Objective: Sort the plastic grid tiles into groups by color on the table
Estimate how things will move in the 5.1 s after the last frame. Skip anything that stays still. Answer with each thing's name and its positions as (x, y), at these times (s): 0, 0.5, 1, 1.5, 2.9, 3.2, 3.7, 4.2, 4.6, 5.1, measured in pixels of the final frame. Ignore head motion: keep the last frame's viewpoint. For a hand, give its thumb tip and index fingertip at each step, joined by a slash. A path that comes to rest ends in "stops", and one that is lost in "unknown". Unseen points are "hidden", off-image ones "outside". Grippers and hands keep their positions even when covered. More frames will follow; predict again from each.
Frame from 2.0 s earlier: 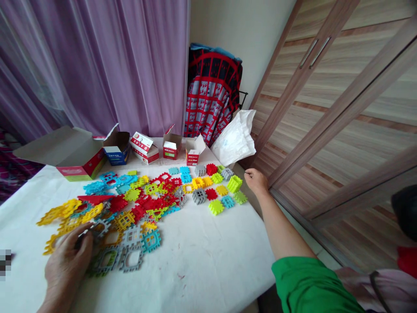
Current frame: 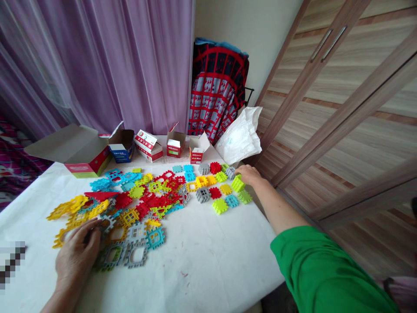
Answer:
lime green open grid tile: (159, 187) (159, 187) (155, 188) (162, 183) (179, 186) (237, 172) (242, 176) stops
right hand: (242, 175)/(234, 175) (222, 166)/(216, 166) (158, 193)/(153, 187) (162, 181)/(160, 179) (180, 194)/(181, 180) (234, 179)/(241, 168) (243, 181)/(249, 170) stops

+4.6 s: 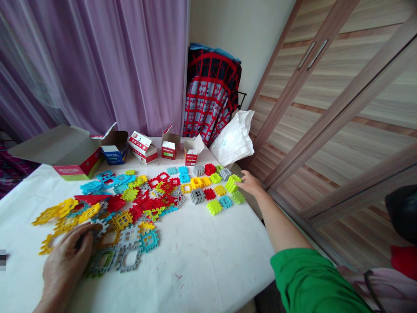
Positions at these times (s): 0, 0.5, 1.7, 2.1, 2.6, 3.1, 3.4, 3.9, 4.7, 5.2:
lime green solid tile: (130, 195) (130, 195) (130, 195) (130, 195) (130, 195) (130, 195) (130, 195) (129, 196) (157, 207) (162, 219)
left hand: (91, 231)/(94, 227) (92, 231)/(95, 227) (91, 231)/(95, 227) (90, 230)/(95, 226) (90, 231)/(95, 227) (90, 234)/(97, 228) (88, 235)/(96, 229) (82, 235)/(92, 229) (107, 233)/(111, 225) (157, 221)/(156, 230)
right hand: (235, 183)/(240, 172) (236, 184)/(240, 173) (237, 184)/(240, 172) (236, 183)/(238, 171) (235, 183)/(237, 172) (232, 179)/(229, 172) (194, 184)/(188, 181) (131, 203)/(131, 197) (163, 205)/(160, 202) (169, 226)/(169, 210)

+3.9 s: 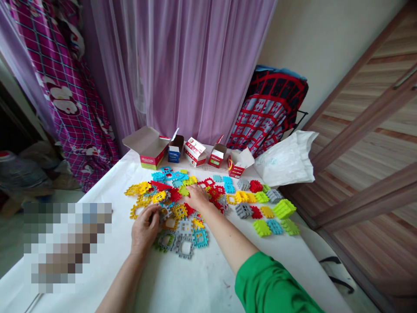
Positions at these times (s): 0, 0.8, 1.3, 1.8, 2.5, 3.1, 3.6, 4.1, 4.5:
lime green solid tile: (184, 190) (210, 207) (218, 220) (264, 221) (263, 225) stops
left hand: (156, 211)/(160, 208) (176, 217)/(176, 211) (217, 221)/(210, 228) (222, 223)/(218, 220) (170, 219)/(166, 207) (169, 219)/(165, 208) (165, 218)/(162, 209) (167, 220)/(168, 214) (169, 222)/(171, 216)
right hand: (187, 197)/(185, 191) (217, 207)/(212, 203) (223, 229)/(221, 214) (262, 231)/(267, 224) (265, 232)/(270, 227) (265, 233)/(271, 226) (276, 232)/(276, 226) (242, 237)/(239, 238) (231, 240)/(226, 241)

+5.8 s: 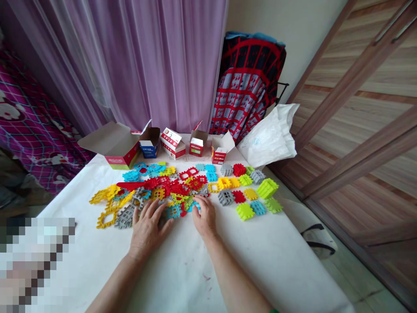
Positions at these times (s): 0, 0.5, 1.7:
left hand: (168, 218)/(165, 204) (154, 204)/(157, 200) (156, 207)/(161, 201)
right hand: (196, 206)/(191, 199) (192, 200)/(187, 192) (196, 186)/(193, 187)

